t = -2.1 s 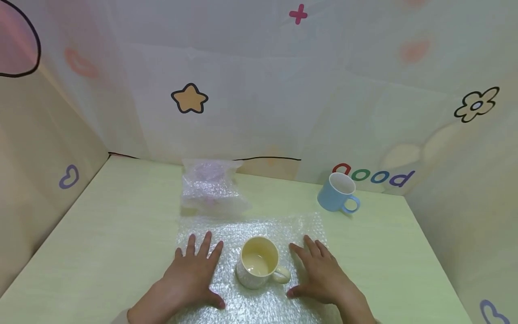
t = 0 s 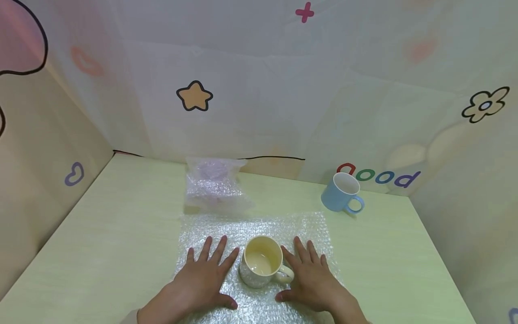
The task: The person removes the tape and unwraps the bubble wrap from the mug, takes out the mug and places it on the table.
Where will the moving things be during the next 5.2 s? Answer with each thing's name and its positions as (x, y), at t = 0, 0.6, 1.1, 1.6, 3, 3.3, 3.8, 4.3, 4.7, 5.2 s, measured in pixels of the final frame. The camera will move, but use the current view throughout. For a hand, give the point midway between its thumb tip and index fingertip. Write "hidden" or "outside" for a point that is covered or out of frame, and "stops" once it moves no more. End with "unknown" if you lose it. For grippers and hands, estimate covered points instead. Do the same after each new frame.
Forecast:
pale yellow mug: (261, 262) (261, 262) (261, 262) (261, 262) (264, 260) (263, 259) (265, 257) (269, 245) (273, 228) (276, 207)
right hand: (279, 265) (280, 264) (280, 264) (280, 264) (286, 272) (285, 273) (287, 271) (291, 257) (294, 235) (301, 209)

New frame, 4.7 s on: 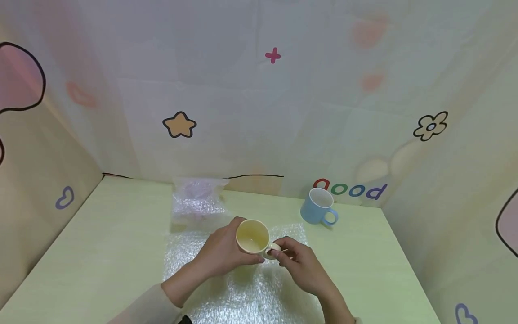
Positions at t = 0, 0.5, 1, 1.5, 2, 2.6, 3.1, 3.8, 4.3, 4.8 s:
pale yellow mug: (253, 239) (256, 220) (261, 207) (265, 199) (266, 196) (265, 196) (262, 195) (261, 192) stops
left hand: (260, 237) (262, 216) (266, 204) (269, 195) (269, 192) (267, 192) (264, 191) (262, 188) (261, 185) (261, 181)
right hand: (273, 245) (280, 221) (285, 211) (286, 208) (285, 205) (282, 204) (279, 203) stops

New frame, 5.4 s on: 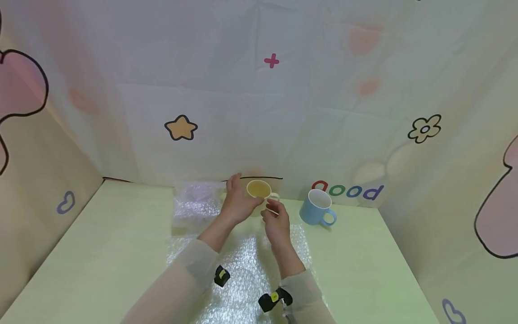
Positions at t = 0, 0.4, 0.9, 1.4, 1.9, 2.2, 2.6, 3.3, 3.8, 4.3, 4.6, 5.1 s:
bubble-wrapped purple mug: (199, 203) (199, 203) (199, 203) (199, 203) (199, 203) (199, 203) (198, 204) (197, 204) (201, 199) (207, 198) (210, 203) (216, 213)
left hand: (254, 183) (246, 183) (221, 182) (198, 178) (189, 186) (190, 189) (194, 193) (201, 195) (196, 187) (199, 187) (203, 191) (210, 201)
right hand: (268, 202) (259, 201) (251, 200) (240, 196) (225, 194) (221, 191) (219, 191) (218, 191) (219, 185) (224, 186) (227, 190) (234, 198)

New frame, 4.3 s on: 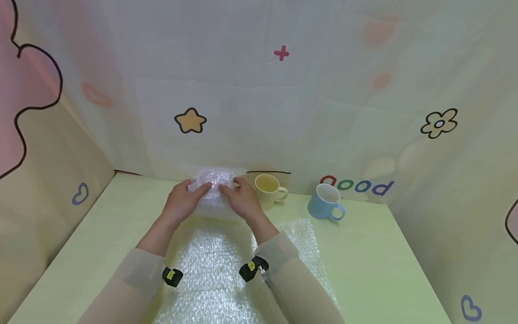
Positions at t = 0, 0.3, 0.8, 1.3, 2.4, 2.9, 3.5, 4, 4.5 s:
bubble-wrapped purple mug: (216, 192) (220, 196) (226, 209) (235, 223) (248, 257) (252, 267) (255, 268) (259, 265) (258, 263)
left hand: (207, 181) (211, 185) (219, 195) (227, 209) (238, 244) (245, 267) (247, 274) (236, 266) (250, 256)
right hand: (232, 180) (235, 184) (242, 192) (247, 205) (257, 233) (263, 243) (260, 241) (268, 239) (265, 249)

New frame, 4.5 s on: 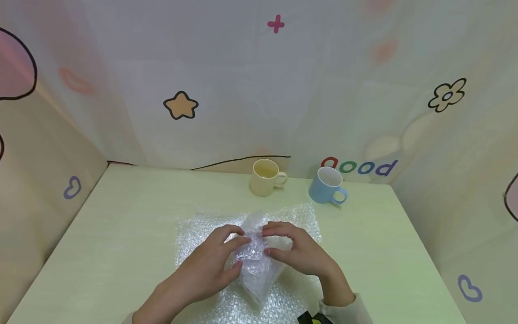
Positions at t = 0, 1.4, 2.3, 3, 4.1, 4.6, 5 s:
left hand: (250, 246) (259, 250) (261, 250) (256, 249) (259, 246) stops
right hand: (265, 238) (264, 249) (263, 247) stops

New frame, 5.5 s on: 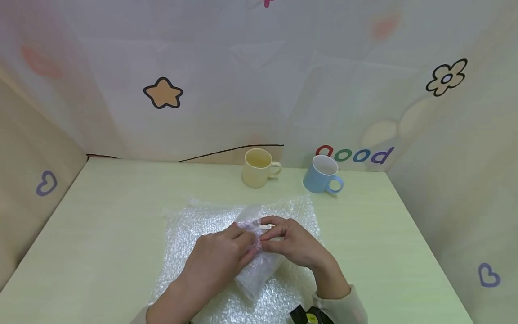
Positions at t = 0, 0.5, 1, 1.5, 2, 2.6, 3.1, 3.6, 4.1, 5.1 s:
left hand: (258, 241) (263, 243) (266, 243) (267, 242) (267, 243) (264, 240) (243, 223) (218, 199) (209, 195) (216, 204)

